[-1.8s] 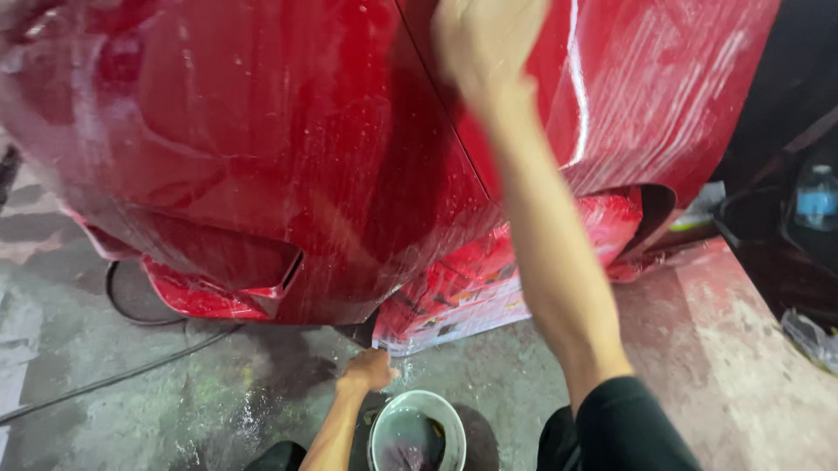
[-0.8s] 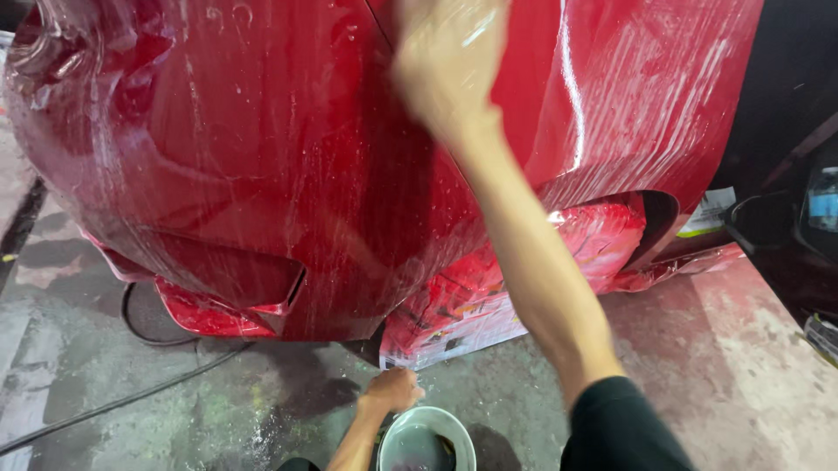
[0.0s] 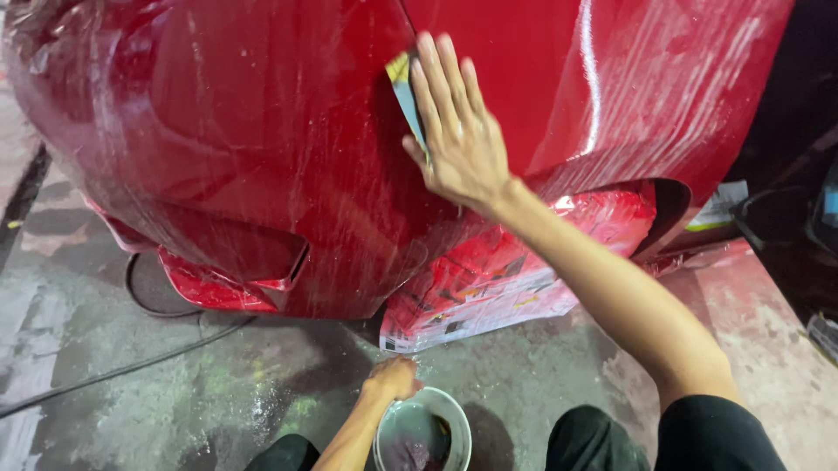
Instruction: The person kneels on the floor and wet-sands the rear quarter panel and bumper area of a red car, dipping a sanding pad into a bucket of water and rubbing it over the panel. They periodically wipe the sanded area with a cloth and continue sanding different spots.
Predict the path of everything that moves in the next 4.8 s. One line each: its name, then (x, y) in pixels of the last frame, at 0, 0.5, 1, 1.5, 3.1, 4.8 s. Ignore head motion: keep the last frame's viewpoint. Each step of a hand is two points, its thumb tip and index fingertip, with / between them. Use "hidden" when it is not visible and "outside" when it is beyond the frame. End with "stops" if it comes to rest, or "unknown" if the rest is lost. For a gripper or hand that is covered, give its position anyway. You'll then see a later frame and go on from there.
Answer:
grey and yellow sanding pad: (410, 94) (394, 39) (419, 73) (450, 124) hidden (512, 44)
left hand: (420, 384)/(409, 375) (415, 380)/(405, 367) (415, 386)/(404, 379) (419, 384)/(407, 375) (408, 381)/(401, 364) (400, 384)/(391, 375)
right hand: (403, 102)/(418, 9) (409, 85)/(419, 14) (430, 119)/(435, 44) (426, 119)/(435, 36) unknown

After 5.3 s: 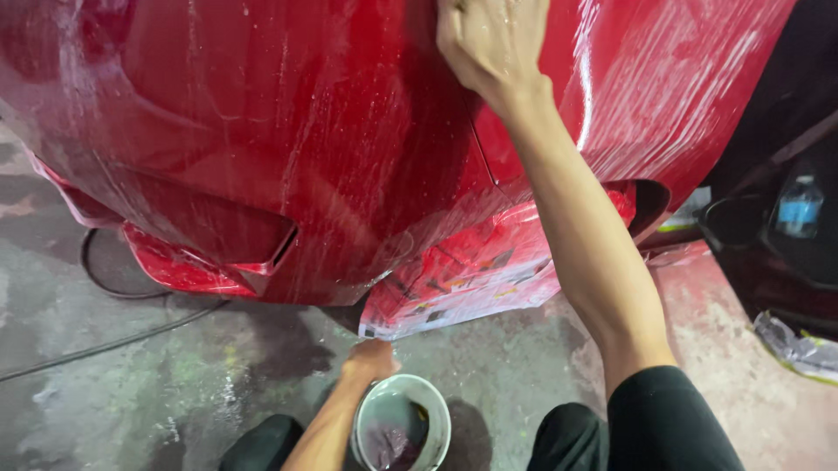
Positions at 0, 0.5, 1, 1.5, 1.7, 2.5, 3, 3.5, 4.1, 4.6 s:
grey and yellow sanding pad: (493, 32) (454, 39) (450, 51) (428, 24) (465, 118) (486, 61) (487, 52) (488, 40) hidden hidden
right hand: (470, 67)/(495, 11) (448, 68)/outside (449, 88)/(460, 10) (440, 87)/(449, 11) (452, 129)/(468, 55) (481, 101)/(508, 46) unknown

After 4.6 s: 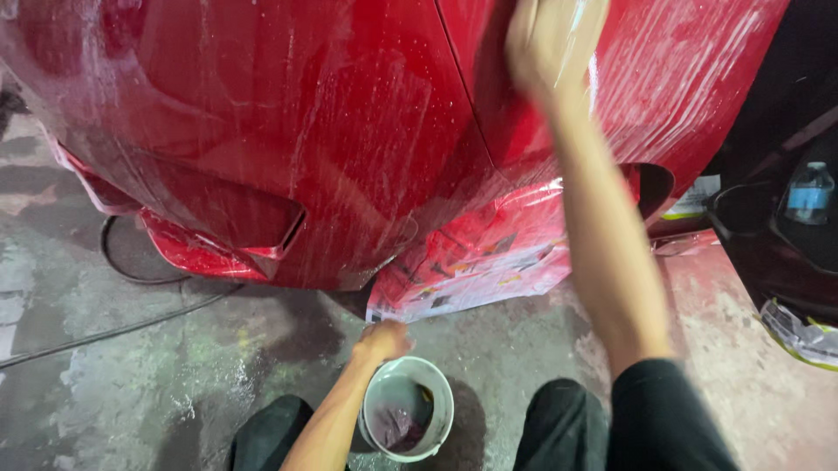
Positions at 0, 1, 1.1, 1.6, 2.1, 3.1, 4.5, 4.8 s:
grey and yellow sanding pad: hidden hidden outside (468, 68) (438, 33) (433, 38) (502, 23) (508, 34)
right hand: (519, 17)/outside (448, 13)/outside (444, 11)/outside (446, 87)/(474, 12) (450, 70)/(461, 16) (432, 70)/outside (487, 103)/(523, 40) (491, 83)/(522, 21)

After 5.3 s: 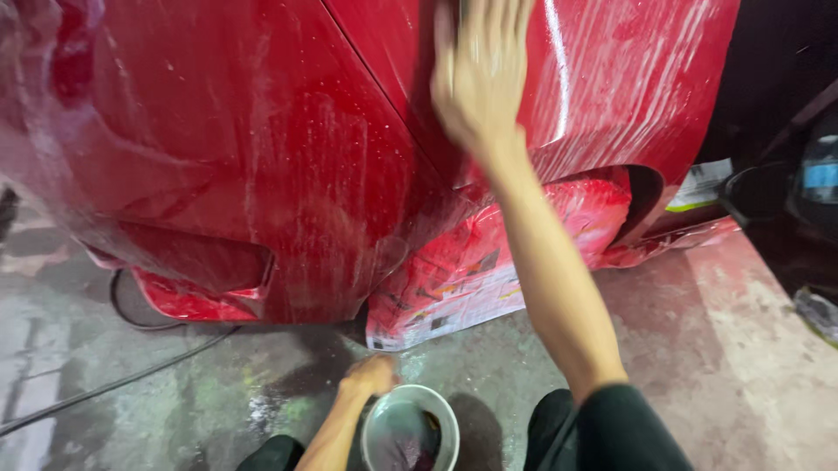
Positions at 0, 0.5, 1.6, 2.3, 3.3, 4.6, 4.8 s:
grey and yellow sanding pad: (457, 61) (463, 70) (424, 73) (417, 51) (444, 302) (374, 374) (380, 371)
purple cloth: (399, 451) (399, 451) (399, 451) (399, 451) (399, 451) (382, 466) hidden
left hand: (397, 382)/(387, 368) (396, 383)/(386, 375) (416, 382)/(405, 370) (406, 380)/(394, 370) (403, 385)/(400, 383) (394, 447)/(383, 443) (391, 442)/(381, 439)
right hand: (442, 84)/(480, 25) (441, 72)/(481, 22) (414, 110)/(440, 35) (406, 110)/(434, 39) (453, 317)/(448, 284) (382, 382)/(386, 387) (385, 377)/(391, 383)

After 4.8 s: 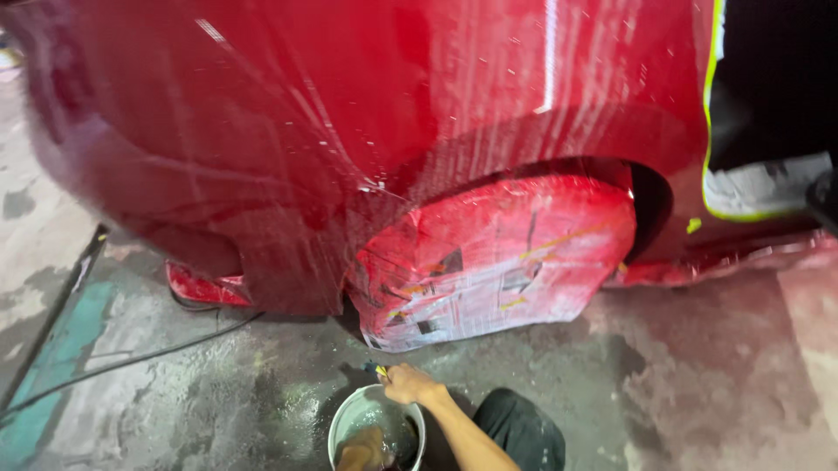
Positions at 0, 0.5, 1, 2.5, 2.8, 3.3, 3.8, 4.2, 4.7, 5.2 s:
grey and yellow sanding pad: (377, 372) (408, 367) (391, 359) (386, 388) (376, 372) (328, 430) (322, 441) (318, 451) (312, 463) (399, 349)
purple cloth: hidden hidden hidden (383, 409) hidden hidden hidden hidden (357, 408) (380, 377)
left hand: (384, 445)/(378, 440) (381, 430)/(377, 427) (378, 420)/(378, 419) (356, 390)/(355, 384) (363, 389)/(377, 379) (408, 399)/(416, 403) (394, 430)/(394, 428) (398, 406)/(392, 406) (389, 400)/(393, 411) (357, 358)/(353, 358)
right hand: (380, 377)/(390, 385) (403, 363)/(406, 382) (407, 347)/(377, 366) (418, 385)/(400, 388) (402, 377)/(377, 393) (336, 427)/(341, 422) (312, 449)/(323, 437) (313, 463)/(328, 453) (322, 448)/(335, 447) (414, 353)/(406, 351)

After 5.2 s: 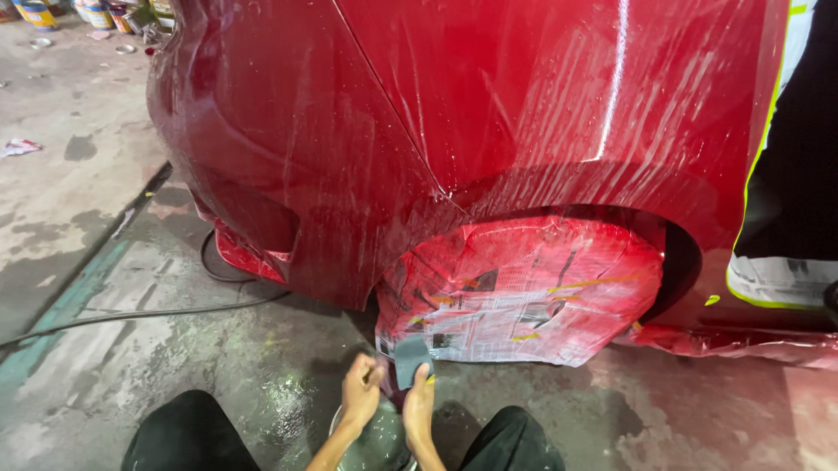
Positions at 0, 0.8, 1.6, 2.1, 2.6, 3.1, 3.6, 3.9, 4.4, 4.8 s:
grey and yellow sanding pad: (412, 360) (393, 360) hidden hidden (394, 376) (384, 380) (386, 375) (429, 380) (421, 369) (454, 373)
purple cloth: (390, 382) (376, 395) outside outside outside (400, 118) (396, 221) (402, 411) (398, 438) (417, 415)
left hand: (371, 359)/(367, 358) (363, 360)/(379, 357) outside unknown
right hand: (428, 366)/(418, 363) (402, 367)/(380, 369) unknown

